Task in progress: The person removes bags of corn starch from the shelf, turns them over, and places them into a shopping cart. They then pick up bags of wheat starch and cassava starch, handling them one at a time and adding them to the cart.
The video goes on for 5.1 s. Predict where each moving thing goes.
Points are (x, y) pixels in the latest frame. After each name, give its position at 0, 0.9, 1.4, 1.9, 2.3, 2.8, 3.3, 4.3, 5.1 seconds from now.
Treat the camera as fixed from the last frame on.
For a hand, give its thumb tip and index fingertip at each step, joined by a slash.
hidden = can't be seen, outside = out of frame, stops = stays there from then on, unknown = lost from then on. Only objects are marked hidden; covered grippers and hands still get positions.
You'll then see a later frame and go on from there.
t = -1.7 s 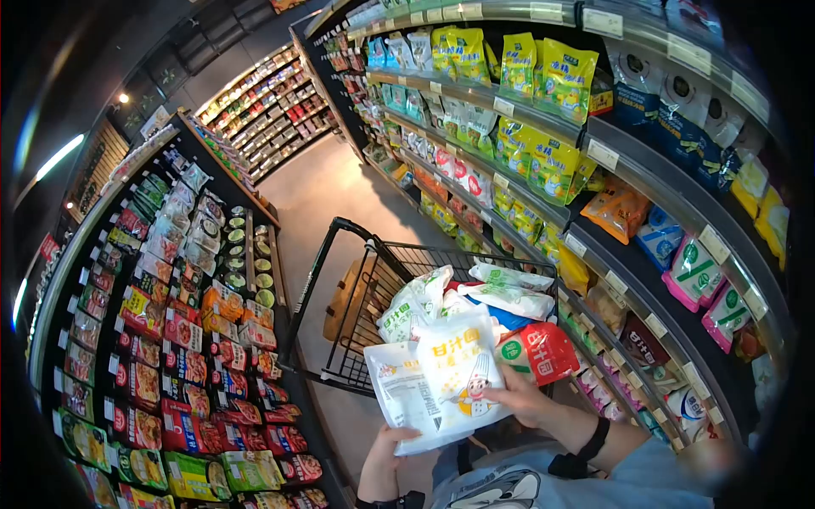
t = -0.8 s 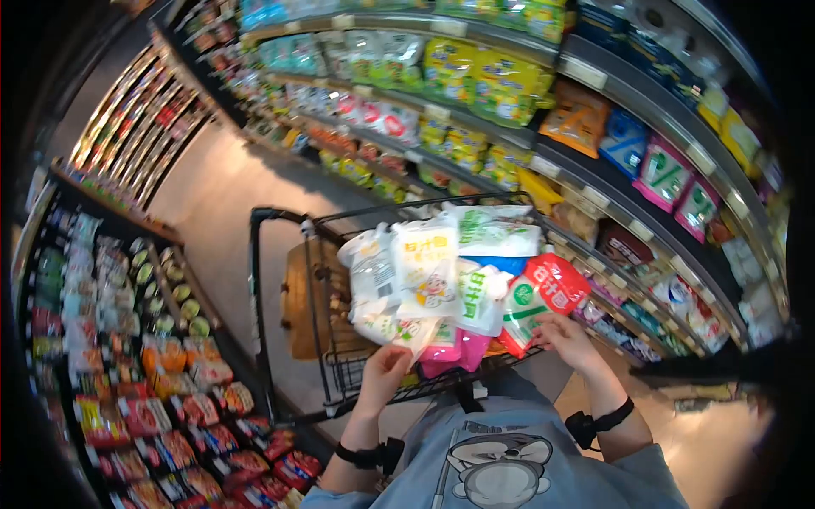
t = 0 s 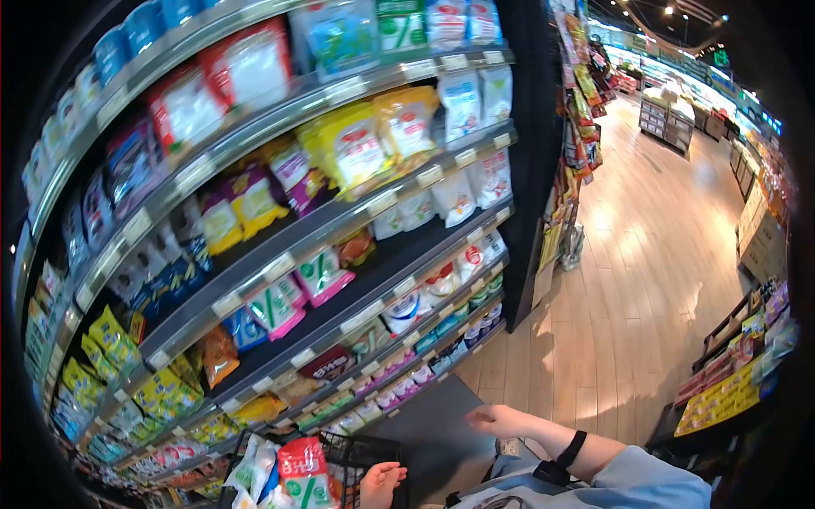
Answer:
white cassava starch pouch with red lettering: (490, 177) (490, 177) (490, 177) (489, 183) (503, 197) (490, 209) (496, 201) (516, 192) (511, 203)
left hand: (396, 470)/(398, 463) (511, 264)/(512, 263) (495, 200)/(479, 189) (491, 190)/(482, 188) (496, 205)/(485, 201) (469, 214)/(465, 219) (526, 216)/(502, 218) (545, 204)/(522, 199) (539, 222)/(512, 211)
right hand: (473, 425)/(470, 417) (550, 261)/(546, 262) (510, 191)/(516, 180) (497, 185)/(501, 172) (507, 195)/(501, 184) (507, 207)/(496, 216) (527, 197)/(511, 191) (524, 186)/(513, 191) (491, 177)/(497, 167)

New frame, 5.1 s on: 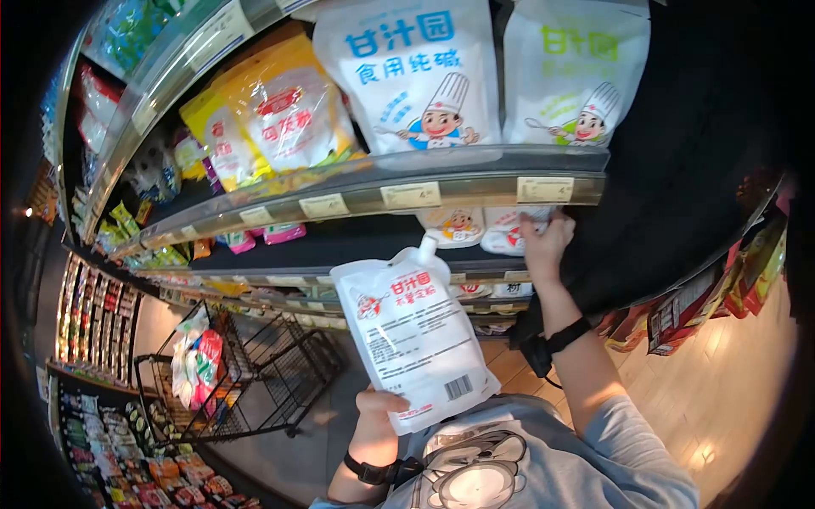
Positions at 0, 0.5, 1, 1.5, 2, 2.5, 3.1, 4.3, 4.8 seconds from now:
white cassava starch pouch with red lettering: (414, 337) (406, 325) (333, 309) (409, 416) (328, 315) (278, 354) (217, 465) (194, 477) (188, 452)
white cassava starch pouch with red lettering: (513, 230) (470, 236) (400, 320) (415, 333) (428, 344) (372, 370) (260, 415) (214, 443) (217, 440)
left hand: (400, 407)/(422, 340) (406, 383)/(416, 336) (430, 364)/(422, 322) (423, 401)/(428, 346) (423, 413)/(430, 358) (366, 435)/(372, 385) (238, 490)/(238, 456) (217, 504)/(208, 471) (216, 481)/(217, 455)
right hand: (529, 217)/(559, 205) (499, 265)/(506, 253) (409, 396)/(412, 345) (491, 338)/(495, 294) (489, 346)/(468, 319) (416, 385)/(404, 351) (271, 442)/(272, 417) (214, 463)/(220, 440) (221, 459)/(225, 431)

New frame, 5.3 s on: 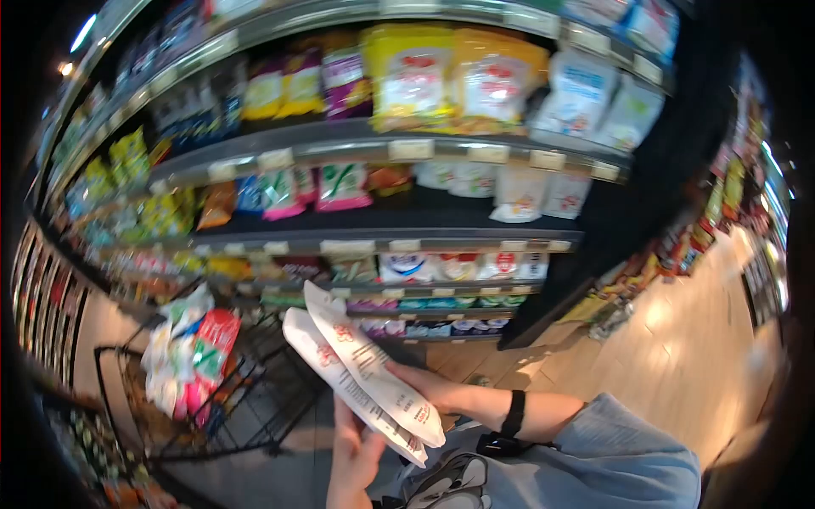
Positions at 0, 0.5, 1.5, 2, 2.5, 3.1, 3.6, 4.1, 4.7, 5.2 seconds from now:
white cassava starch pouch with red lettering: (346, 386) (411, 393) (432, 364) (435, 345) (437, 344) (436, 372) (447, 363) (432, 358) (276, 477) (239, 497)
white cassava starch pouch with red lettering: (376, 365) (426, 364) (458, 332) (467, 322) (476, 324) (461, 347) (497, 340) (372, 319) hidden hidden
white cassava starch pouch with red lettering: (567, 195) (567, 195) (561, 202) (591, 197) (591, 246) (602, 238) (590, 239) (518, 316) (326, 465) (229, 439)
left hand: (384, 428)/(348, 381) (390, 373)/(418, 338) (418, 367)/(416, 352) (422, 346)/(423, 335) (416, 347)/(424, 329) (412, 374)/(419, 351) (433, 373)/(423, 353) (437, 366)/(418, 351) (316, 472)/(305, 458) outside/(232, 494)
right hand: (388, 366)/(366, 379) (445, 373)/(426, 390) (560, 186)/(573, 182) (590, 197)/(603, 194) (592, 242)/(582, 250) (594, 240)/(593, 261) (581, 242)/(577, 268) (509, 290)/(494, 302) (334, 446)/(336, 445) (229, 420)/(240, 424)

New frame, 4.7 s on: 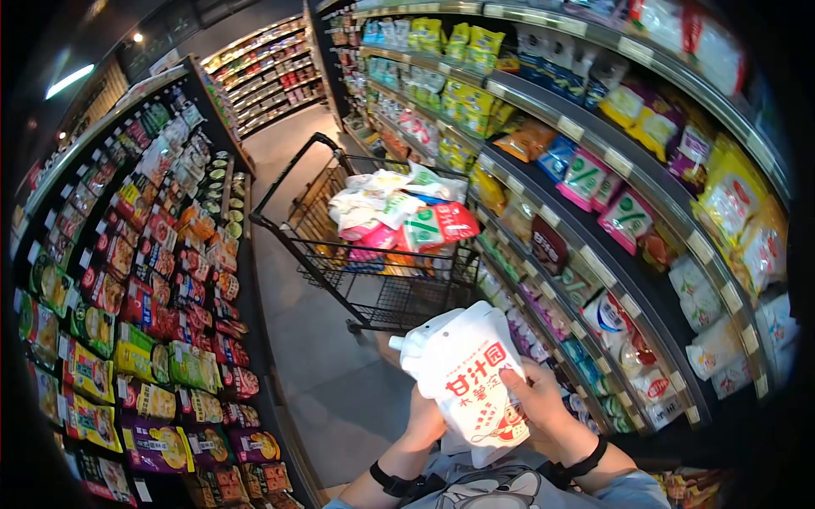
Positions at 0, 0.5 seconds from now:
white cassava starch pouch with red lettering: (418, 350) (345, 329)
white cassava starch pouch with red lettering: (474, 382) (420, 292)
left hand: (456, 379)/(455, 362) (321, 324)/(339, 320)
right hand: (506, 376)/(500, 377) (440, 281)/(440, 292)

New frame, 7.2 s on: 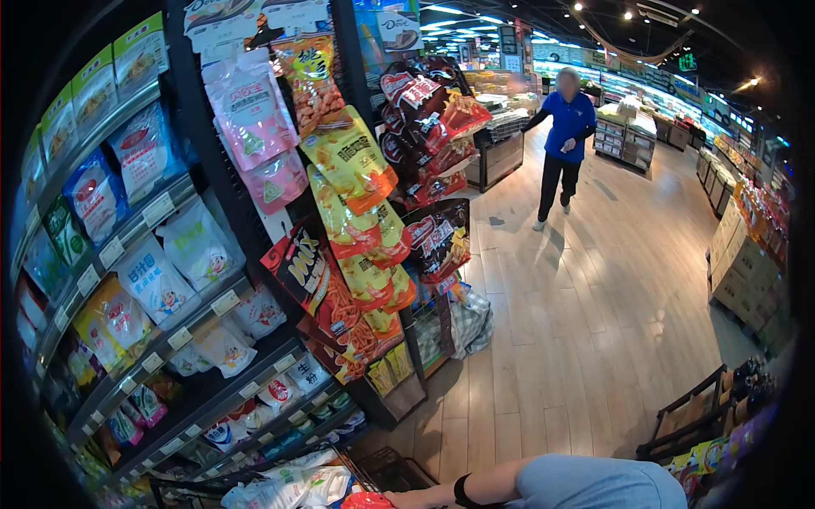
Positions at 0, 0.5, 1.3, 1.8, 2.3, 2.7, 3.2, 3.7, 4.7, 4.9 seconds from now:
white cassava starch pouch with red lettering: (260, 312) (260, 312) (260, 312) (260, 312) (260, 312) (260, 312) (260, 312) (263, 325) stops
black wire shopping cart: hidden hidden outside outside outside (218, 508) (222, 504) (176, 480) stops

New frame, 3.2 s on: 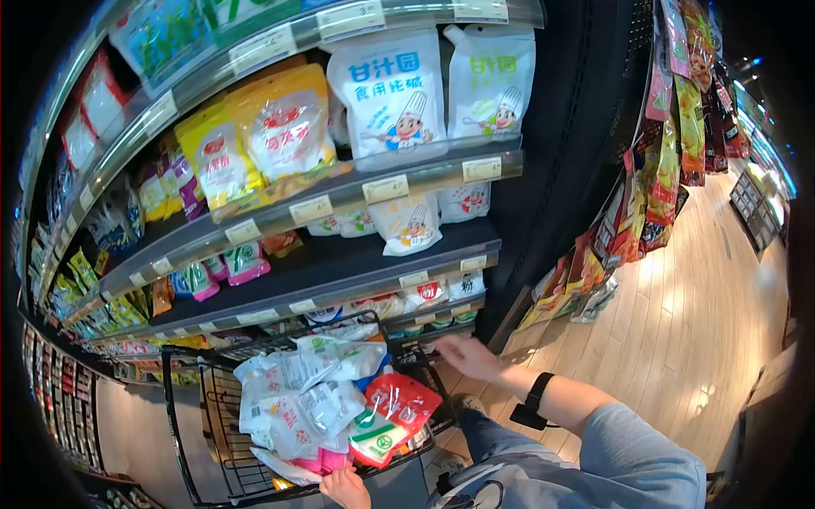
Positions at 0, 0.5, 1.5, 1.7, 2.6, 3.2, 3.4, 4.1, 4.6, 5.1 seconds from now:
white cassava starch pouch with red lettering: (465, 202) (464, 209) (466, 213) (480, 210) (350, 348) (355, 361) (356, 359) (326, 372) (299, 421) (333, 431)
black wire shopping cart: (312, 414) (281, 390) stops
left hand: (354, 471)/(353, 472) (359, 437)/(353, 434) (358, 409)/(356, 403) (355, 412)/(354, 407) (375, 409)/(370, 358) (358, 427)/(360, 367) (359, 427)/(361, 365) (322, 435)/(311, 388) (310, 476)/(305, 440) (326, 448)/(306, 440)
right hand: (441, 356)/(438, 345) (464, 199)/(480, 184) (471, 208)/(485, 200) (488, 197)/(499, 197) (400, 377)/(387, 368) (397, 368)/(385, 363) (398, 366)/(386, 362) (400, 360)/(388, 351) (375, 391)/(367, 372) (364, 429)/(347, 414)

